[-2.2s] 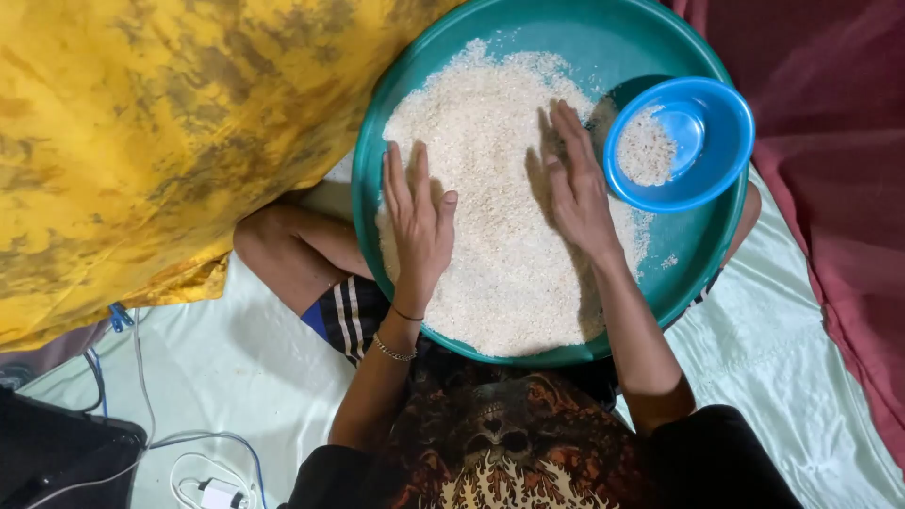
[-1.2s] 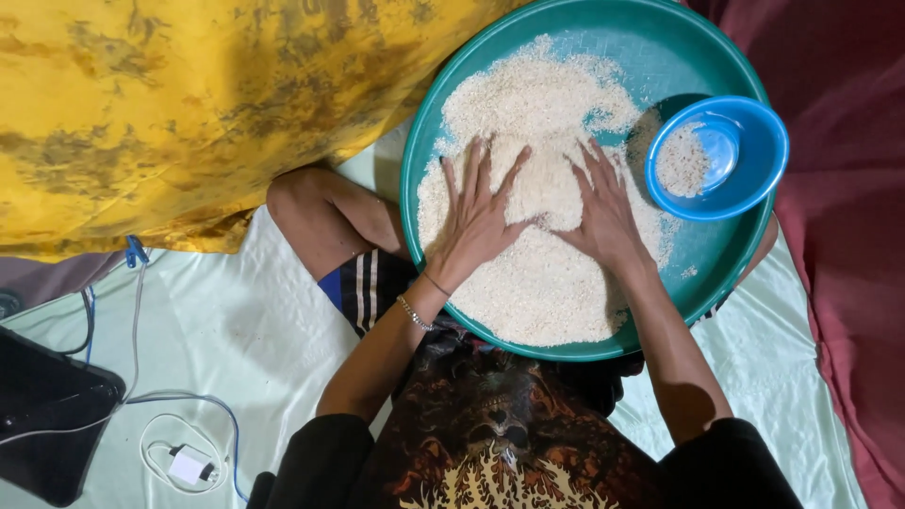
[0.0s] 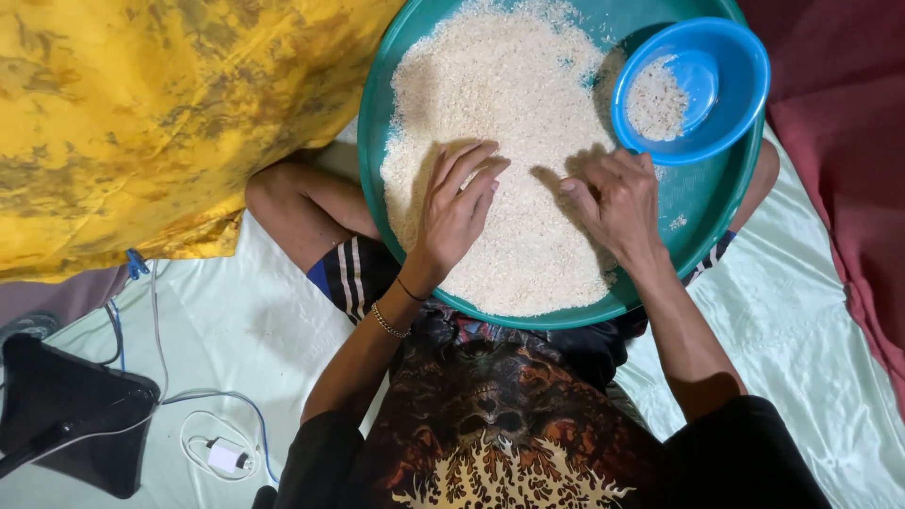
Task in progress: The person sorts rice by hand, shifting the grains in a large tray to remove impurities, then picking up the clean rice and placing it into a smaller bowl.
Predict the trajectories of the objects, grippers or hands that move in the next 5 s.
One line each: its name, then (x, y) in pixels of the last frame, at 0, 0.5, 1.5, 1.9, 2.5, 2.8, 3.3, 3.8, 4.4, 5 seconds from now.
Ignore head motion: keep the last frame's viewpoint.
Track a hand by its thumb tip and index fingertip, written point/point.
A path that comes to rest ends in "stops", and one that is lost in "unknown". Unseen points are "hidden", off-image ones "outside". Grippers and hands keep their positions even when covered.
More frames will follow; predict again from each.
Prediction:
left hand: (497, 180)/(509, 165) (491, 195)/(498, 182) (549, 222)/(547, 223) (543, 173)/(545, 167) (692, 107)/(700, 96) (693, 111)/(703, 96) (528, 166)/(522, 169) (468, 208)/(464, 204) (496, 191)/(498, 187) (686, 113)/(685, 111)
right hand: (556, 181)/(586, 190) (550, 224)/(547, 219) (596, 190)/(600, 182) (606, 180)/(606, 176) (747, 104)/(745, 111) (752, 114)/(742, 127) (564, 214)/(560, 210) (528, 219)/(530, 219) (564, 188)/(570, 184) (713, 111)/(719, 113)

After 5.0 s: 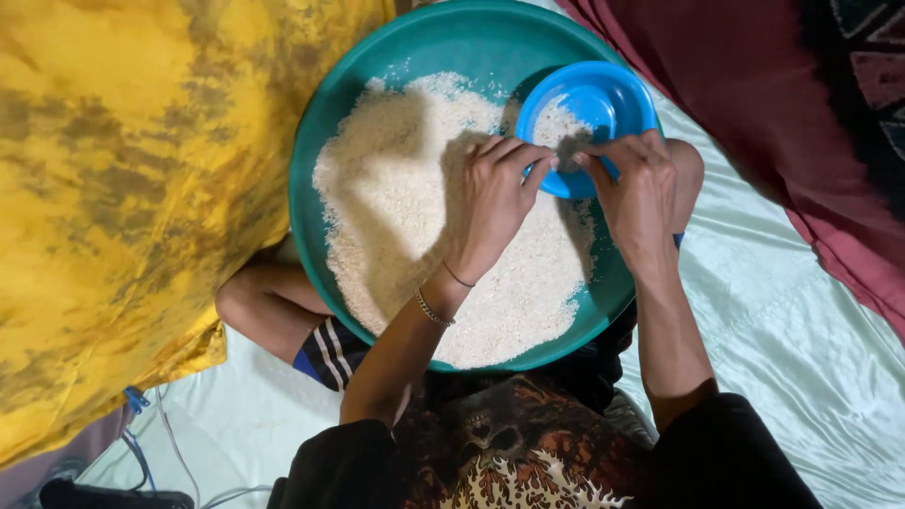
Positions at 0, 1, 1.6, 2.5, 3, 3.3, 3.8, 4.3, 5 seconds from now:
left hand: (552, 160)/(550, 158) (457, 225)/(457, 218) (490, 237)/(482, 237) (485, 198)/(484, 193) (554, 153)/(562, 125) (475, 181)/(471, 178) (421, 210)/(416, 201) (450, 189)/(450, 189) (543, 152)/(540, 148)
right hand: (580, 149)/(587, 148) (528, 254)/(522, 252) (521, 234)/(517, 230) (551, 183)/(555, 186) (605, 159)/(601, 152) (520, 225)/(519, 223) (492, 227)/(492, 223) (497, 220)/(499, 214) (589, 134)/(591, 138)

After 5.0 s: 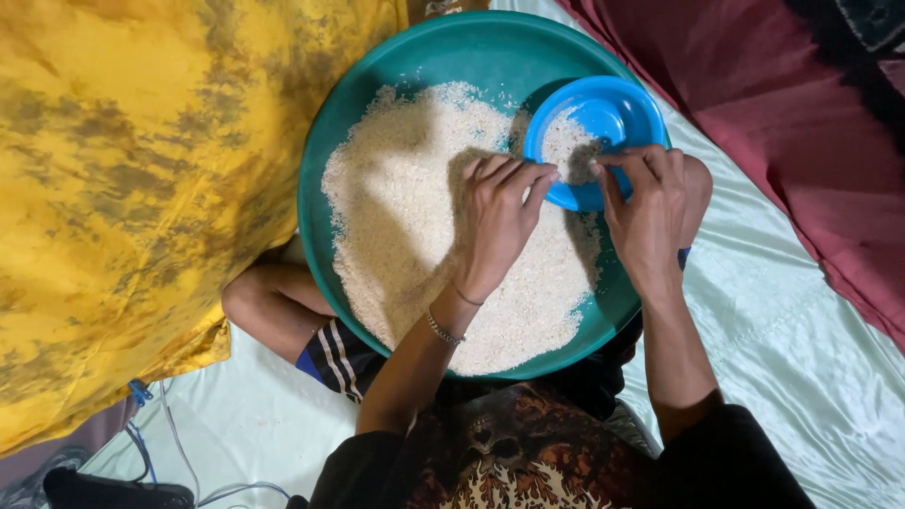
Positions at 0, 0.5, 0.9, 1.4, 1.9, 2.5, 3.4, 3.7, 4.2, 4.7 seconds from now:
left hand: (556, 174)/(553, 171) (560, 169)/(571, 152) (398, 227)/(396, 220) (368, 249)/(367, 245) (402, 241)/(402, 235) (402, 225)/(402, 221) (421, 295)/(412, 249) (420, 282)/(408, 237) (359, 225)/(342, 184) (364, 206)/(388, 196)
right hand: (600, 158)/(602, 162) (619, 162)/(611, 164) (479, 210)/(468, 204) (432, 213)/(431, 211) (471, 230)/(465, 229) (457, 214)/(448, 212) (431, 285)/(421, 256) (450, 267)/(439, 236) (464, 195)/(426, 165) (423, 192)/(444, 178)

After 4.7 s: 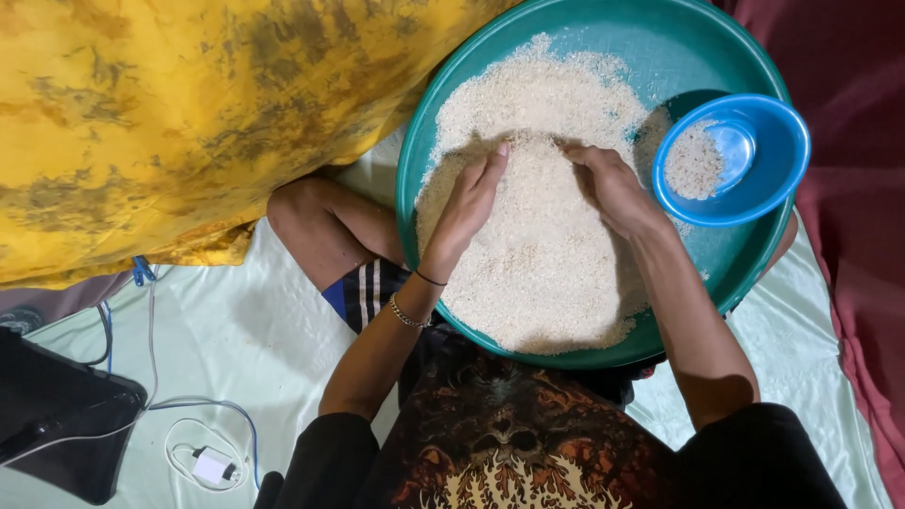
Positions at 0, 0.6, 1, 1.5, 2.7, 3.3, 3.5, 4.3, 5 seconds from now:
left hand: (503, 145)/(510, 145) (578, 256)/(590, 215) (551, 259)/(547, 212) (546, 225)/(538, 183) (569, 307)/(567, 300) (569, 291)/(567, 293) (574, 294)/(576, 294) (691, 180)/(719, 170) (562, 194)/(571, 182)
right hand: (566, 149)/(570, 145) (619, 255)/(595, 229) (612, 264)/(613, 232) (610, 243)/(610, 225) (605, 266)/(614, 261) (612, 271)/(622, 266) (611, 272)/(622, 267) (755, 188)/(750, 197) (632, 224)/(629, 216)

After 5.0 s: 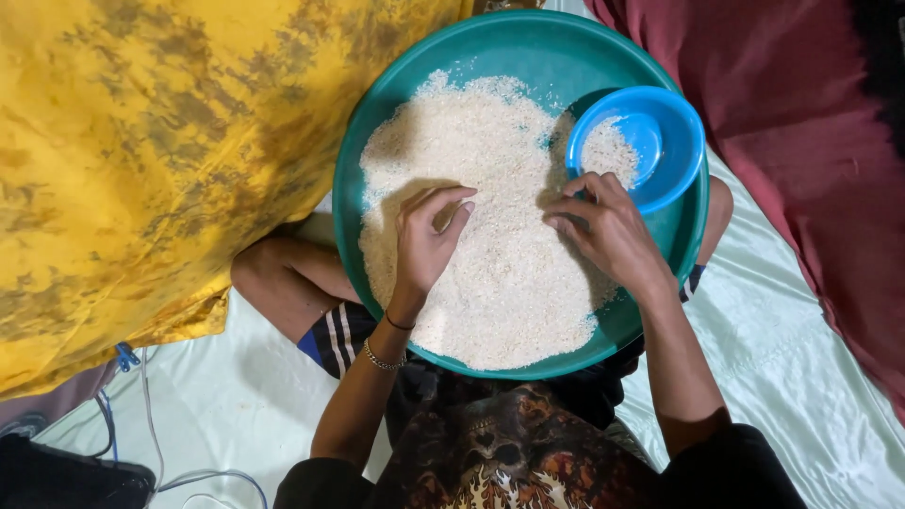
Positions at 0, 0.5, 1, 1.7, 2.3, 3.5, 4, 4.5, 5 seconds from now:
left hand: (474, 205)/(478, 193) (494, 233)/(495, 230) (498, 197)/(500, 194) (590, 174)/(598, 157) (410, 214)/(411, 209) (408, 248)/(413, 241) (403, 249)/(409, 243) (416, 240)/(421, 235) (484, 183)/(492, 180)
right hand: (549, 221)/(545, 213) (538, 212)/(543, 209) (595, 181)/(598, 187) (643, 166)/(640, 166) (491, 192)/(483, 189) (495, 235)/(489, 226) (472, 238)/(469, 234) (519, 206)/(522, 204) (563, 195)/(564, 193)

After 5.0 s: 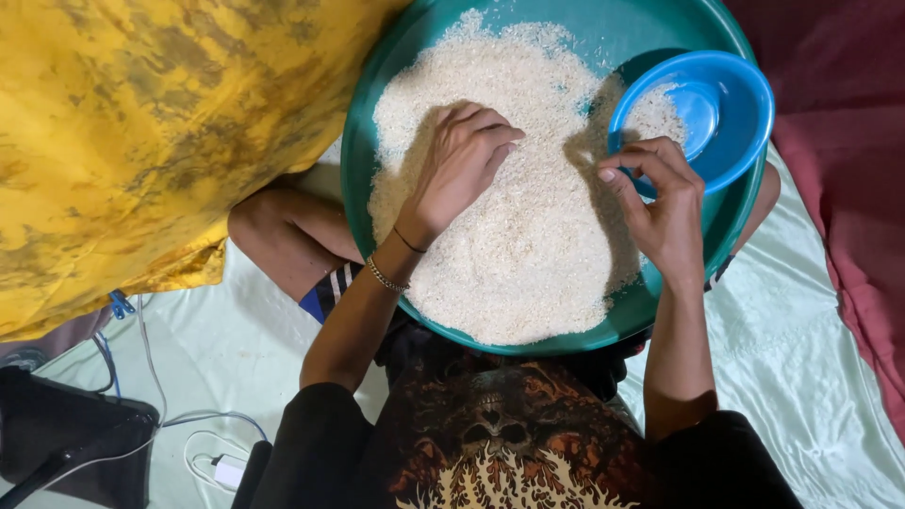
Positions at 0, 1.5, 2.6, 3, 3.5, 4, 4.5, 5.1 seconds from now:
left hand: (511, 145)/(520, 142) (649, 128)/(667, 113) (428, 174)/(439, 156) (410, 161)/(423, 154) (423, 203)/(443, 183) (433, 205)/(438, 192) (483, 142)/(484, 136) (663, 151)/(666, 151)
right hand: (601, 166)/(603, 164) (713, 151)/(701, 143) (532, 171)/(533, 156) (581, 168)/(552, 162) (539, 196)/(524, 184) (502, 127)/(505, 122) (526, 173)/(530, 173) (672, 149)/(672, 151)

